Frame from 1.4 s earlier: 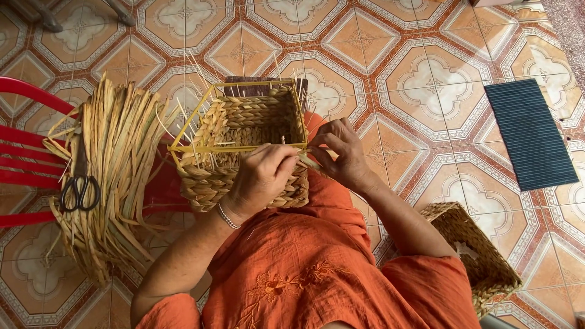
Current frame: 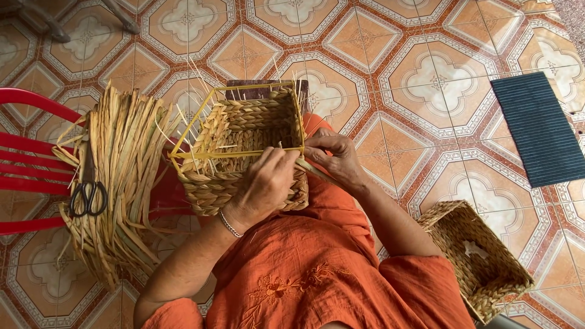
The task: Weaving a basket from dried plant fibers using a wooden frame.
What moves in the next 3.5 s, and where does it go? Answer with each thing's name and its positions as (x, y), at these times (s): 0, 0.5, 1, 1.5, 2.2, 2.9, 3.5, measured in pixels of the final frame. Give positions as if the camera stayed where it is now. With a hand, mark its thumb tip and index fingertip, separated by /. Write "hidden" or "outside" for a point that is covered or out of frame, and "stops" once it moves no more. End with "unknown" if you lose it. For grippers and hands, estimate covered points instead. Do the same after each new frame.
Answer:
dried fiber weaving strand: (312, 168) (313, 170) (313, 171) (303, 156) (315, 158) (310, 165) (309, 166)
left hand: (290, 163)/(293, 149) (294, 162)/(294, 153) (291, 158)/(290, 158) (288, 165)/(288, 157) (292, 152)/(283, 157) (304, 152)/(299, 152) (299, 146)/(291, 155)
right hand: (303, 152)/(299, 148) (305, 156)/(299, 150) (304, 157)/(298, 149) (310, 148)/(305, 147) (335, 144)/(331, 126) (313, 149)/(318, 147) (314, 158)/(316, 153)

